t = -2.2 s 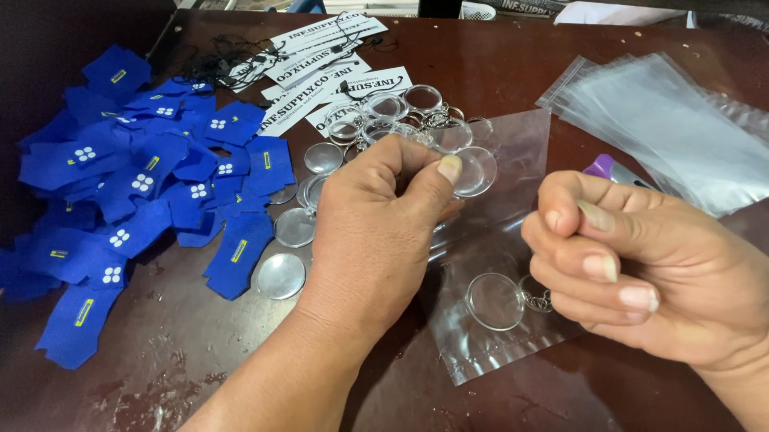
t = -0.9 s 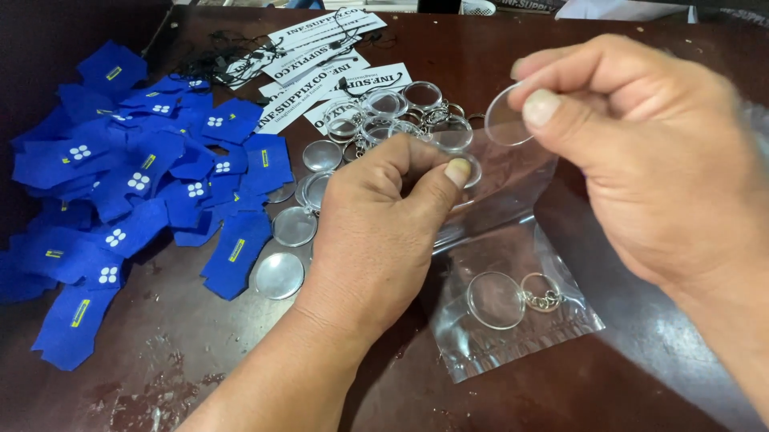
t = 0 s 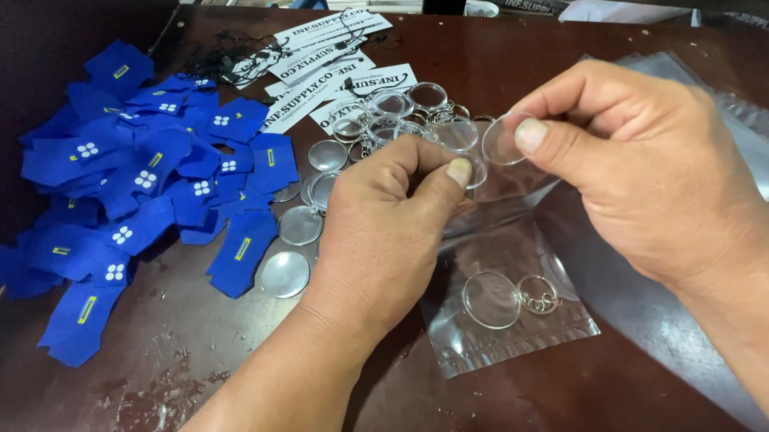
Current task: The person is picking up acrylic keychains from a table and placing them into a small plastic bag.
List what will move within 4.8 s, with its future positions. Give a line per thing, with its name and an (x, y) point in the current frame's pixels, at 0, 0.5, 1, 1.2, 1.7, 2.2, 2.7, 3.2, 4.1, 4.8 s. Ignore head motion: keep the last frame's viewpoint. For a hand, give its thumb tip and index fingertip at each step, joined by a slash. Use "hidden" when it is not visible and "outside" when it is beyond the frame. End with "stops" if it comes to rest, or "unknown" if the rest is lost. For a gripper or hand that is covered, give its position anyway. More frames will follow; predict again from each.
clear round acrylic disc: (507, 139) (536, 118) (499, 181) (504, 162) (498, 183) (515, 129) (497, 180) (524, 106) (520, 120) (501, 166)
left hand: (462, 168)/(464, 193) (457, 170)/(465, 190) (458, 170)/(465, 188) (458, 171)/(463, 191) (457, 166)/(466, 186) (460, 171)/(466, 192) (465, 165)/(469, 176) (457, 168)/(464, 188) stops
right hand: (518, 131)/(506, 128) (543, 108)/(541, 98) (505, 172)/(487, 161) (513, 151)/(504, 152) (502, 170)/(484, 157) (528, 108)/(518, 109) (503, 162)/(491, 167) (534, 79)/(529, 83) (527, 116)/(529, 107) (508, 157)/(497, 158)

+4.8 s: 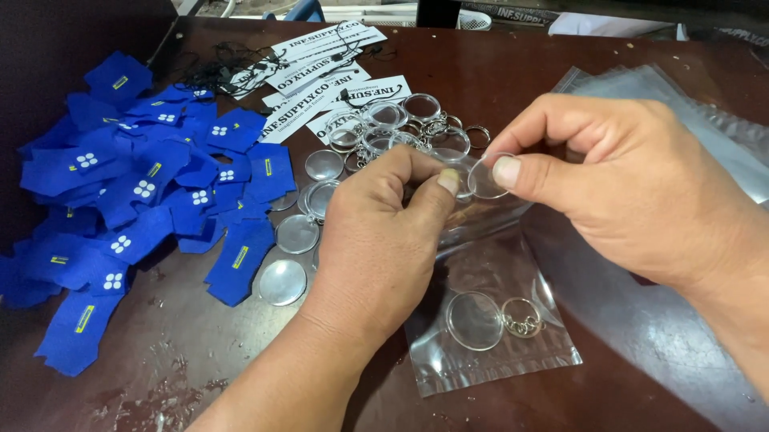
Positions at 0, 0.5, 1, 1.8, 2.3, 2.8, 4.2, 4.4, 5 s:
clear round acrylic disc: (491, 176) (497, 166) (493, 206) (570, 169) (563, 177) (564, 176) (625, 157) (616, 111) (502, 147)
right hand: (498, 167)/(488, 168) (504, 158)/(496, 152) (495, 198)/(469, 190) (577, 169)/(574, 164) (575, 177)/(570, 179) (575, 174)/(575, 177) (640, 166)/(633, 165) (633, 125)/(611, 113) (515, 135)/(517, 131)

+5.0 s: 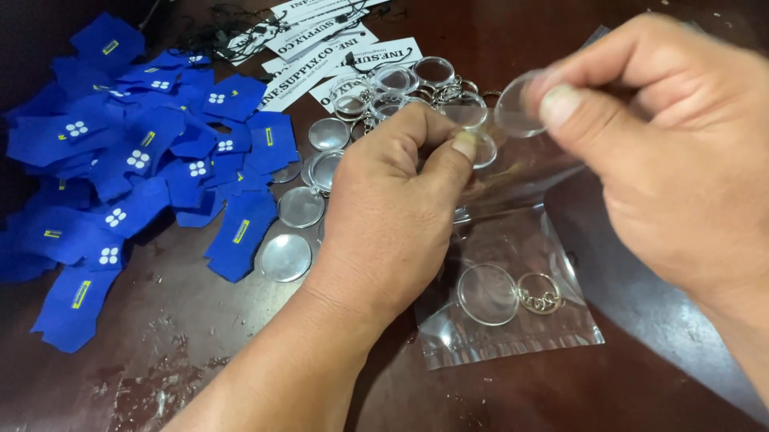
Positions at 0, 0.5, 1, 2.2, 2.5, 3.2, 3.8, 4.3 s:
clear round acrylic disc: (525, 104) (514, 126) (574, 49) (524, 151) (524, 139) (509, 148) (510, 102) (506, 133)
left hand: (465, 139)/(470, 165) (472, 138)/(470, 165) (468, 132)/(470, 166) (469, 140)/(475, 158) (462, 128)/(467, 156) (450, 120)/(461, 150) (451, 121)/(459, 149) (455, 126)/(463, 157)
right hand: (540, 91)/(544, 85) (524, 109)/(528, 116) (588, 33)/(577, 52) (536, 140)/(528, 148) (534, 121)/(525, 125) (523, 138)/(519, 143) (524, 90)/(520, 95) (528, 123)/(523, 140)

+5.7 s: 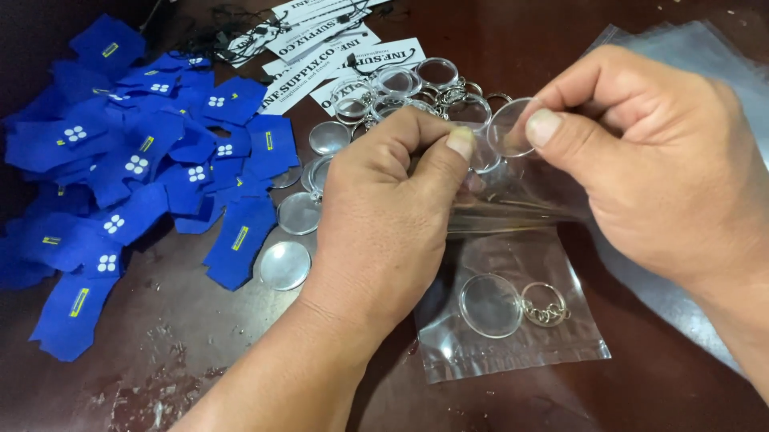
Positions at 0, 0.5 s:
clear round acrylic disc: (515, 128) (554, 105)
right hand: (527, 119)/(520, 126) (565, 103)/(562, 112)

